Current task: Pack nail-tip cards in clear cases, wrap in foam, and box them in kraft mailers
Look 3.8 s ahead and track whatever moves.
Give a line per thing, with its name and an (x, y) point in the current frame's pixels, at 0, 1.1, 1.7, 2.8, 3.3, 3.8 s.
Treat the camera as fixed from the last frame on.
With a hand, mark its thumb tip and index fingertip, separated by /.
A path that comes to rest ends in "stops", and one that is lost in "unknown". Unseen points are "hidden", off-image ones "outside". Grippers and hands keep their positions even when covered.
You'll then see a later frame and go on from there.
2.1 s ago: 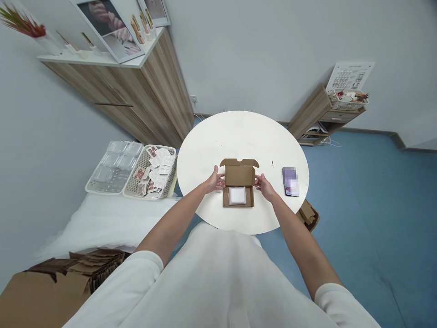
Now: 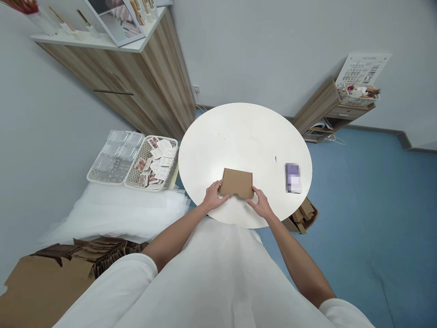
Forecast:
kraft cardboard mailer box: (237, 184) (239, 182) (237, 183) (241, 194) stops
left hand: (229, 197)/(226, 180) (226, 181)/(225, 171) (224, 179)/(221, 176) (237, 200)/(227, 189) (229, 195)/(220, 189) (232, 198)/(227, 184)
right hand: (248, 200)/(252, 185) (256, 176)/(251, 178) (253, 184)/(252, 181) (250, 203)/(257, 191) (253, 196)/(256, 191) (247, 198)/(253, 190)

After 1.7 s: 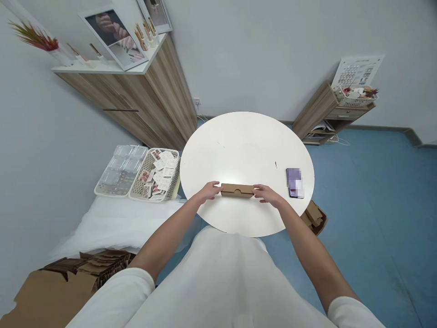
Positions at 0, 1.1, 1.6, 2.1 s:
kraft cardboard mailer box: (237, 190) (242, 201) stops
left hand: (224, 187)/(221, 184) (238, 207)/(228, 197) (230, 203)/(221, 197) (233, 206)/(227, 192)
right hand: (253, 190)/(252, 188) (251, 210)/(258, 197) (254, 203)/(258, 197) (248, 206)/(254, 197)

